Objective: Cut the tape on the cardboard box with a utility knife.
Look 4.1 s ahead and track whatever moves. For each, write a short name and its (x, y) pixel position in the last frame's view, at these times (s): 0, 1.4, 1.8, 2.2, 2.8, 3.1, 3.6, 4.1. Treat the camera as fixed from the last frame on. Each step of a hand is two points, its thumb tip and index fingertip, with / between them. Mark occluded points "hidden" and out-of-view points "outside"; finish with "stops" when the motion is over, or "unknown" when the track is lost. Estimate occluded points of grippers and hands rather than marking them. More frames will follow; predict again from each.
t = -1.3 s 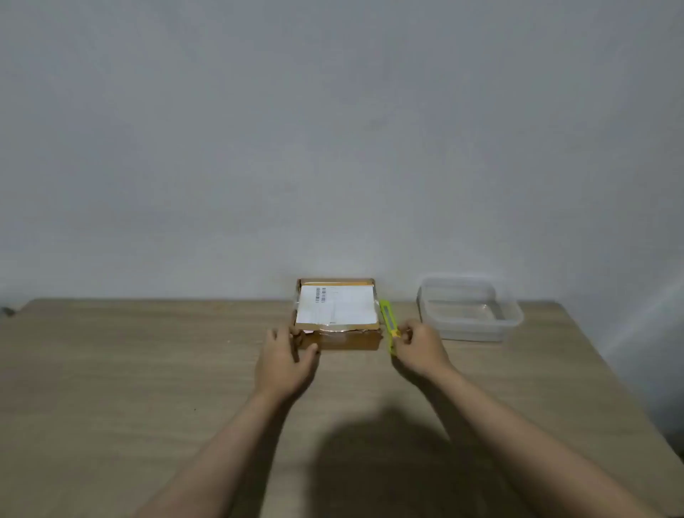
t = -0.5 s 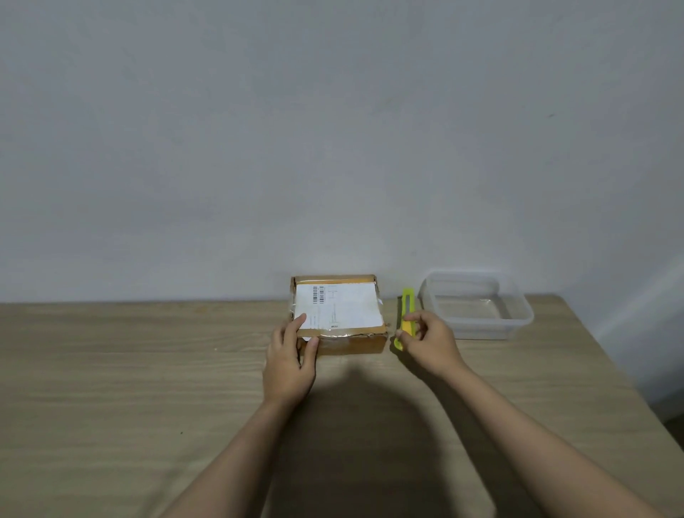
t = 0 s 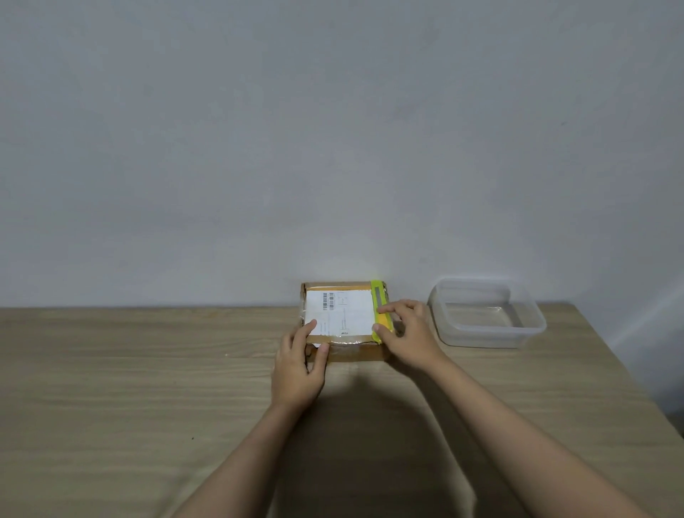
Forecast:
cardboard box with white label: (344, 318) (367, 468) (365, 478) stops
green and yellow utility knife: (382, 310) (426, 445) (461, 462) (452, 470) (460, 454) (456, 454) (450, 460) (442, 470)
left hand: (325, 345)/(316, 321) outside/(320, 459) outside/(322, 463) (340, 515)/(320, 460) stops
right hand: (375, 328)/(377, 312) (435, 479)/(424, 452) (468, 488)/(454, 467) (460, 492)/(444, 451) (475, 467)/(457, 431) (471, 470)/(452, 430) (465, 478)/(447, 449) (453, 498)/(450, 492)

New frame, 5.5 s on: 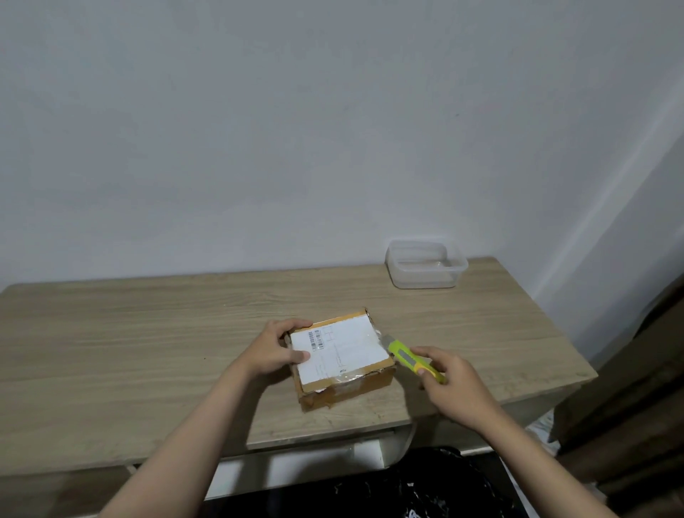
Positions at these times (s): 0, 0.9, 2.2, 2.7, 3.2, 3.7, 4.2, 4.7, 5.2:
cardboard box with white label: (340, 357) (355, 368) (355, 367) (354, 364) (367, 354) (370, 355) (392, 363) stops
green and yellow utility knife: (413, 361) (416, 367) (417, 390) (433, 377) (431, 366) (443, 376) (453, 370) (453, 361) (450, 357)
left hand: (309, 360)/(310, 331) (351, 410)/(329, 350) (356, 404)/(329, 351) (346, 395)/(325, 352) (345, 371)/(338, 337) (351, 378)/(336, 324) (381, 404)/(363, 333) (390, 400)/(361, 335) (391, 399)/(361, 336)
right hand: (421, 371)/(406, 351) (423, 374)/(414, 355) (424, 395)/(410, 379) (438, 384)/(427, 363) (437, 376)/(428, 354) (448, 384)/(439, 362) (458, 379)/(451, 358) (461, 374)/(453, 352) (461, 370)/(452, 362)

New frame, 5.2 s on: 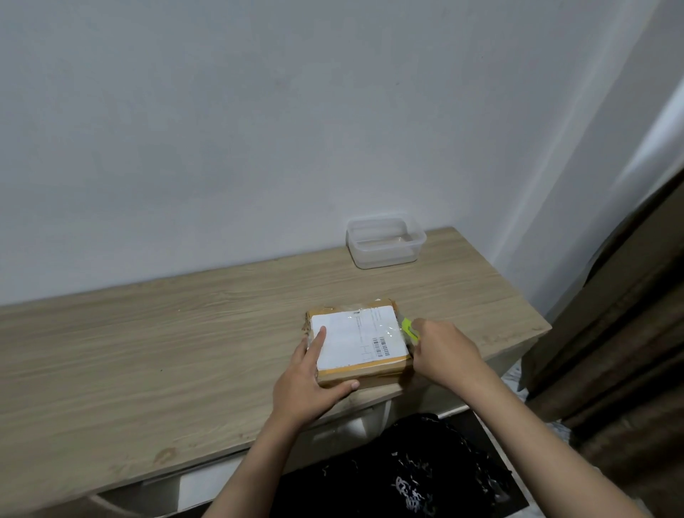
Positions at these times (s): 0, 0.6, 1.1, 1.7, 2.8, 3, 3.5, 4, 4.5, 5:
cardboard box with white label: (358, 343) (358, 344) (357, 343) (341, 337) (315, 314) (314, 312) (295, 303) (288, 299) stops
green and yellow utility knife: (411, 332) (411, 338) (423, 355) (422, 338) (380, 319) (382, 315) (374, 299) (352, 275) (341, 271) (341, 266)
left hand: (358, 382)/(323, 323) (358, 382)/(323, 324) (357, 383)/(322, 324) (318, 361)/(281, 331) (327, 356)/(311, 339) (361, 341)/(317, 328) (302, 330)/(281, 317) (276, 322)/(258, 312) (274, 321)/(256, 311) (271, 325)/(254, 311)
right hand: (423, 343)/(414, 336) (423, 351)/(415, 344) (435, 368)/(422, 355) (425, 348)/(416, 326) (384, 330)/(378, 308) (387, 324)/(380, 302) (375, 301)/(371, 279) (347, 274)/(348, 268) (340, 284)/(340, 269) (343, 287)/(343, 272)

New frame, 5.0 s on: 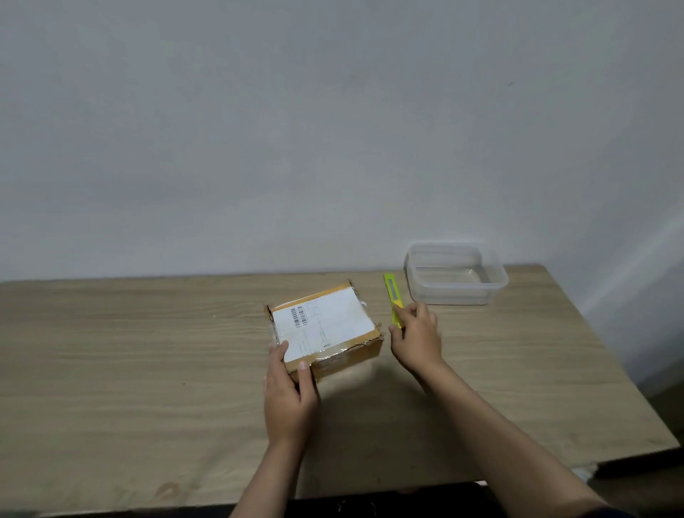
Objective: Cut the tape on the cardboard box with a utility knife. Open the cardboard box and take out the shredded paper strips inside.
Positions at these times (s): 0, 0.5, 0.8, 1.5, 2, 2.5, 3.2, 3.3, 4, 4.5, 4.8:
cardboard box with white label: (324, 330) (322, 331) (316, 372) (313, 395) stops
bunch of white shredded paper strips: hidden hidden hidden (305, 394) (305, 394) (305, 394) (315, 378) (314, 377) (314, 383) stops
left hand: (302, 364)/(287, 342) (304, 364)/(291, 346) (288, 406)/(272, 379) (294, 433)/(261, 379) (294, 431)/(256, 380) (305, 404)/(269, 361) (304, 399)/(299, 347) (304, 404)/(298, 349) (300, 414)/(301, 354) (308, 395)/(300, 354) (286, 420)/(300, 355)
right hand: (393, 325)/(396, 305) (371, 336)/(371, 321) (363, 397)/(365, 372) (350, 365)/(364, 327) (328, 356)/(342, 315) (334, 395)/(344, 356) (318, 409)/(331, 340) (317, 413)/(330, 338) (314, 423)/(322, 351) (319, 423)/(327, 345) (319, 420)/(326, 342)

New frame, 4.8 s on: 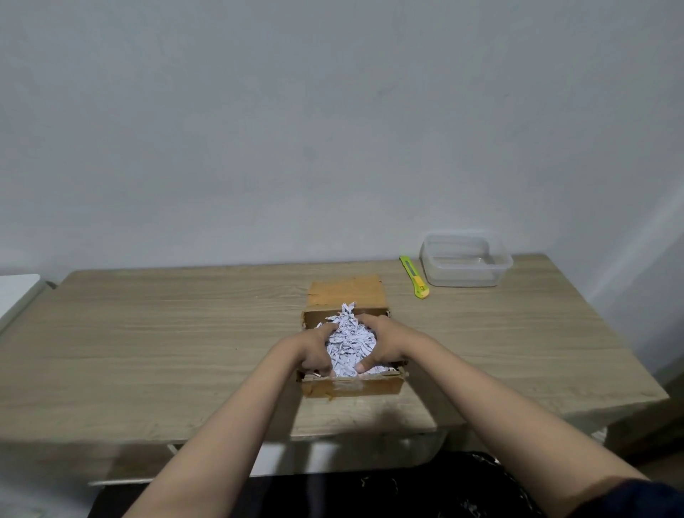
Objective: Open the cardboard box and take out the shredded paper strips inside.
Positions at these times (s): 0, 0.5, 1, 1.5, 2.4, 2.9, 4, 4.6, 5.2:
bunch of white shredded paper strips: (349, 343) (350, 342) (352, 341) (351, 341) (350, 339) (349, 340) (307, 306) (284, 317) (294, 319)
left hand: (327, 372)/(334, 323) (349, 366)/(342, 332) (354, 370)/(344, 326) (342, 366)/(340, 326) (350, 366)/(339, 323) (350, 366)/(341, 327) (292, 336)/(304, 286) (273, 347)/(283, 298) (284, 347)/(287, 300)
right hand: (355, 371)/(356, 313) (358, 373)/(354, 322) (352, 369)/(356, 330) (356, 368)/(361, 314) (354, 372)/(358, 323) (350, 373)/(352, 324) (312, 335)/(319, 283) (293, 343)/(297, 291) (304, 345)/(301, 290)

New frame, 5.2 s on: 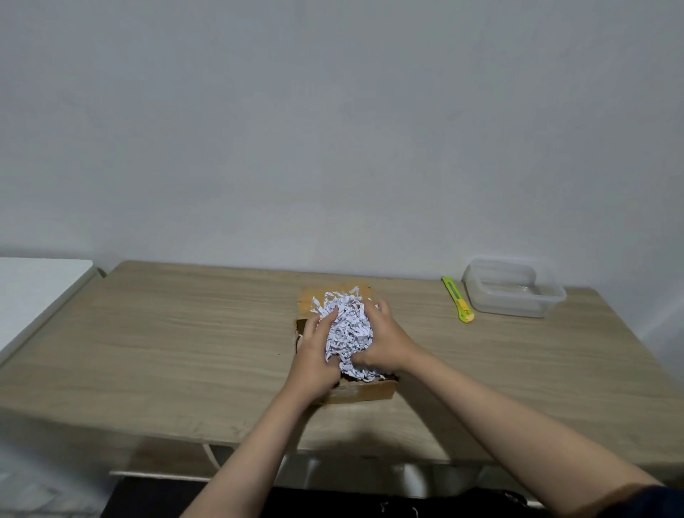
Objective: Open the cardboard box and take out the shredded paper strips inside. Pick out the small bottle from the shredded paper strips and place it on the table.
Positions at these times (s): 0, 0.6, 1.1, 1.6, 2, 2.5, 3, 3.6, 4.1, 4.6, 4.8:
bunch of white shredded paper strips: (347, 331) (349, 308) (404, 304) (485, 344) (517, 369) (533, 374) (520, 371) (518, 371) (513, 368) stops
small bottle: hidden hidden hidden hidden hidden hidden hidden hidden hidden (559, 401) (572, 395)
left hand: (333, 359)/(338, 311) (334, 333)/(343, 283) (388, 327)/(399, 276) (472, 365)/(481, 319) (519, 391)/(509, 348) (530, 385)/(500, 335) (506, 381)/(512, 354) (516, 407)/(516, 374) (513, 412)/(488, 366) stops
right hand: (354, 359)/(352, 302) (353, 332)/(361, 280) (410, 330)/(414, 278) (499, 372)/(493, 316) (531, 393)/(524, 345) (552, 385)/(550, 324) (551, 383)/(540, 370) (556, 411)/(541, 397) (547, 386)/(536, 381) (546, 400)/(544, 394) (553, 394)/(559, 394)

